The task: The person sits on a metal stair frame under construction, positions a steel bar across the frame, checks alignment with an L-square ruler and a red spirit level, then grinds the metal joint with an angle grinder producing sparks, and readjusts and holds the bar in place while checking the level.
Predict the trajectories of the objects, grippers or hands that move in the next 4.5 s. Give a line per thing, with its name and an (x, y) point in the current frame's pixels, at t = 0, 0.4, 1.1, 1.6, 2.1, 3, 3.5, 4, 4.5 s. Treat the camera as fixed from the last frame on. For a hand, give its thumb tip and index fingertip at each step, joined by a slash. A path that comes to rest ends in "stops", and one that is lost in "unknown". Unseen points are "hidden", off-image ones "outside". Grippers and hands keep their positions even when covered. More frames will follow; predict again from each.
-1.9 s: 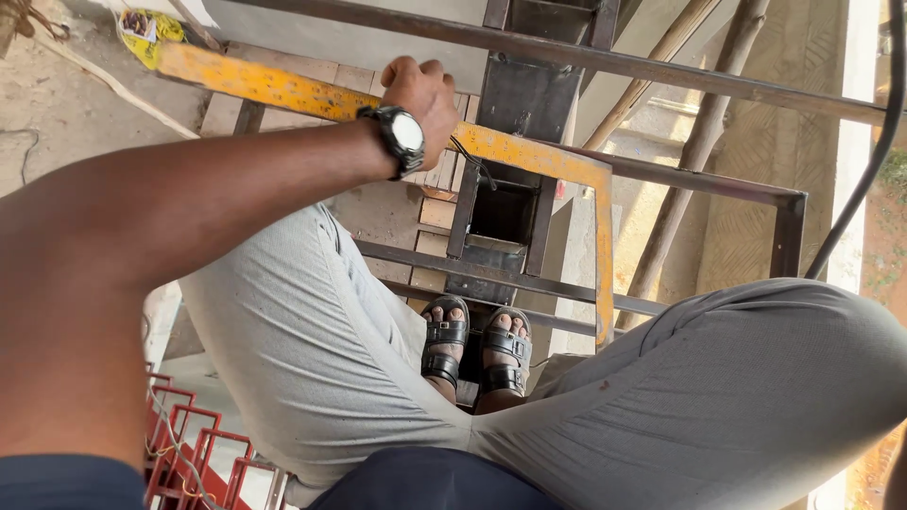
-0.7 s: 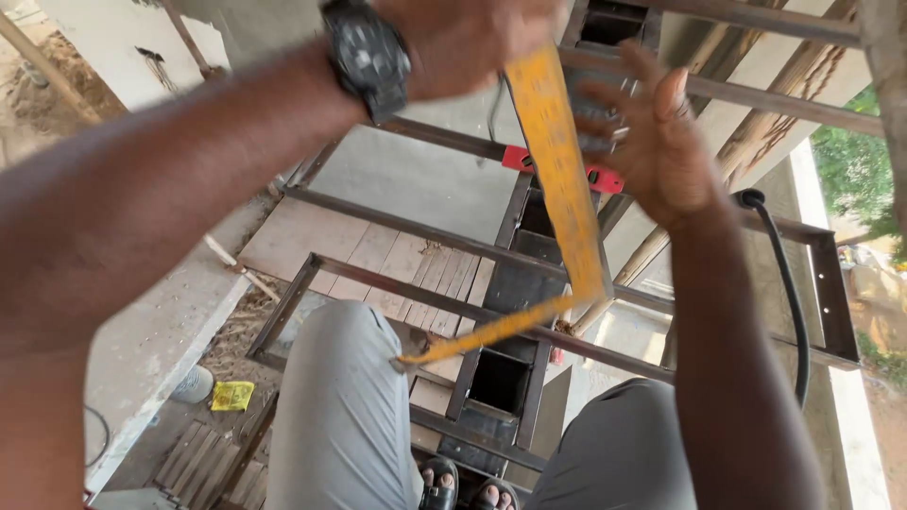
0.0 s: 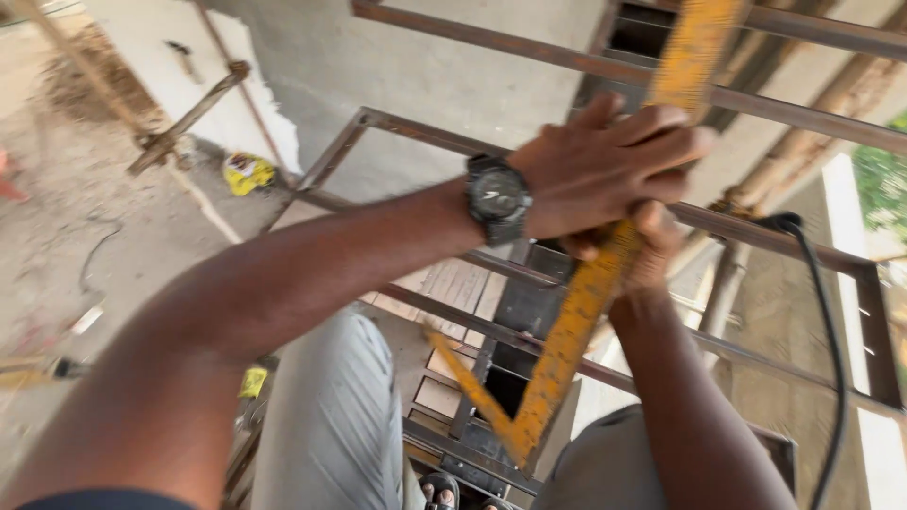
yellow L-square ruler: (602, 276) (585, 304) (637, 376) (525, 112) (350, 64) (357, 73) (365, 76) (367, 67) (371, 69)
green tape measure: hidden (623, 220) (680, 266) (648, 188) (591, 273) (451, 376) (439, 388) (433, 393) (433, 396)
left hand: (640, 192)/(673, 178) (618, 217)/(709, 166) (545, 456)/(539, 446) (494, 266)/(502, 266) (364, 115)/(356, 115) (365, 104)/(362, 112) (369, 106)/(364, 109) (376, 107)/(371, 114) (378, 107)/(374, 106)
right hand: (649, 203)/(590, 175) (623, 223)/(598, 200) (711, 277)/(677, 236) (674, 210)/(665, 190) (563, 292)/(582, 267) (407, 405)/(428, 376) (392, 420)/(411, 387) (398, 407)/(408, 389) (404, 408)/(410, 390)

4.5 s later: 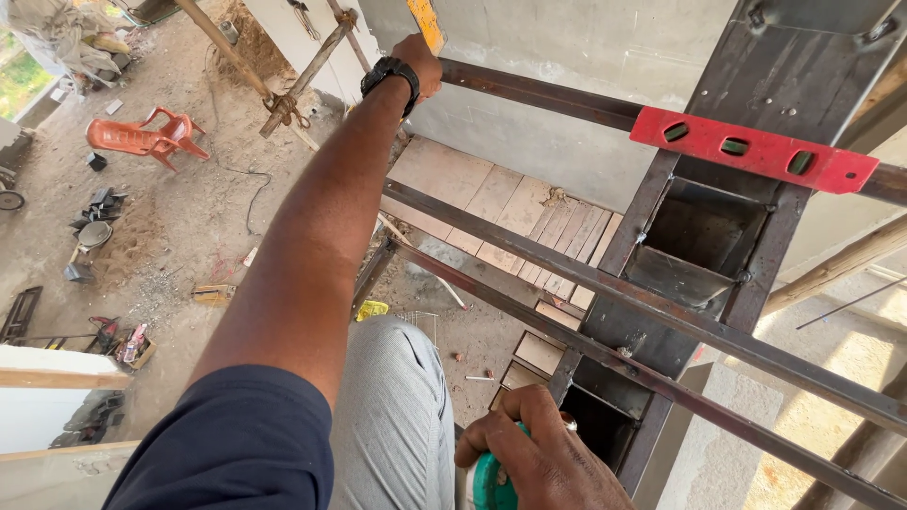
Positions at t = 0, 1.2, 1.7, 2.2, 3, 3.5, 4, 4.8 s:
yellow L-square ruler: (425, 21) hidden (346, 122) (339, 201) outside outside hidden outside
green tape measure: (492, 479) (554, 402) (579, 400) (590, 296) (668, 337) stops
right hand: (459, 483)/(469, 453) (483, 475)/(478, 442) (587, 446)/(568, 380) (606, 332)/(591, 311) (764, 342)/(842, 280) outside outside outside

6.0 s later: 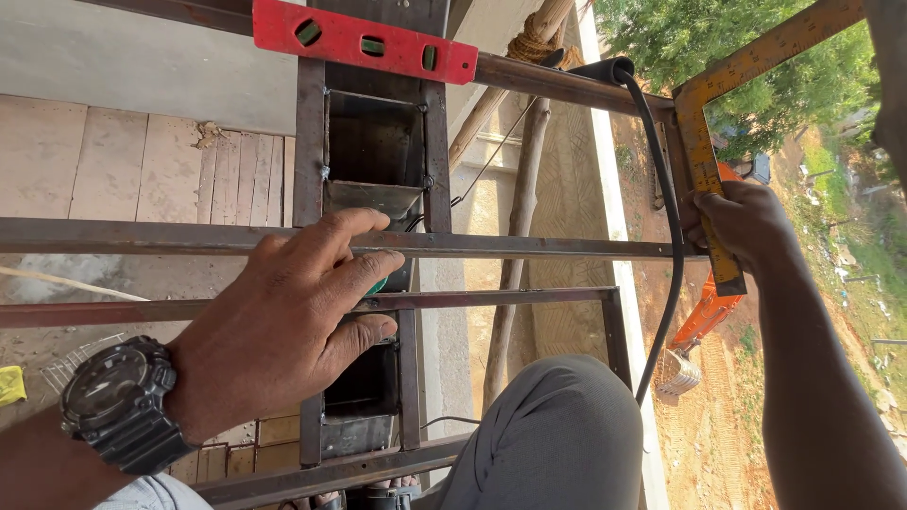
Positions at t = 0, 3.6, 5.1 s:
yellow L-square ruler: (744, 64) (375, 44) (242, 82)

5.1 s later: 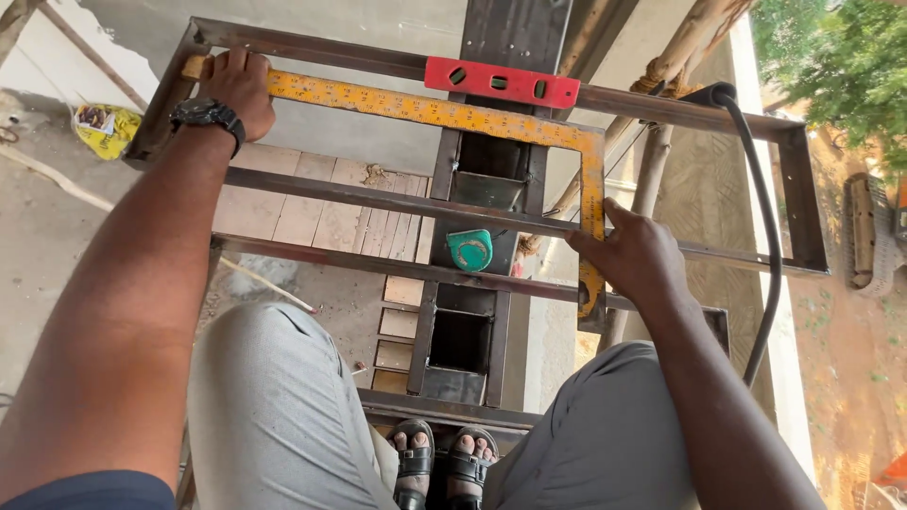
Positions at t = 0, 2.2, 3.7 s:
yellow L-square ruler: (453, 116) (558, 287) (558, 287)
left hand: (263, 98)/(262, 58) outside outside
right hand: (568, 235)/(613, 199) outside/(894, 485) (833, 401)/outside

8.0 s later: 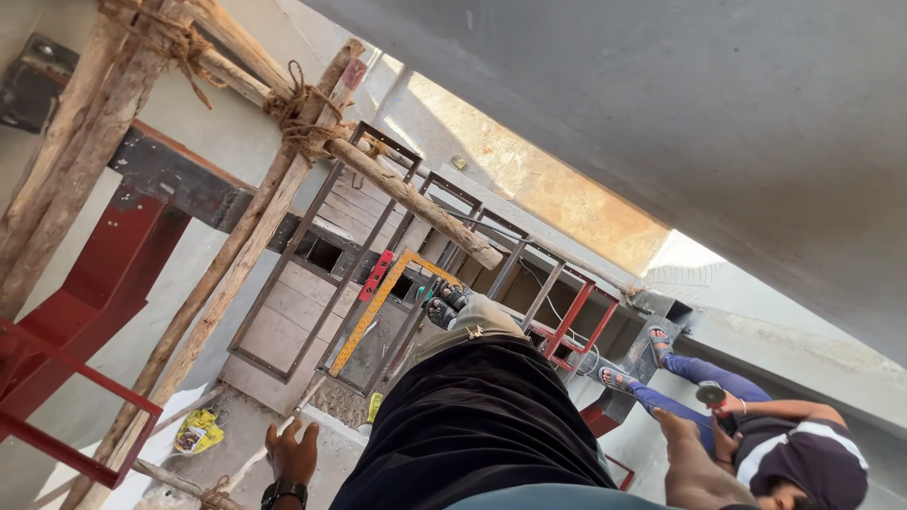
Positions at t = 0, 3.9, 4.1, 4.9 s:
red and black angle grinder: (719, 408) hidden (436, 400) (258, 339)
left hand: (317, 423)/(300, 420) (366, 458)/(354, 454) (373, 440)/(363, 436) (424, 351)/(443, 321)

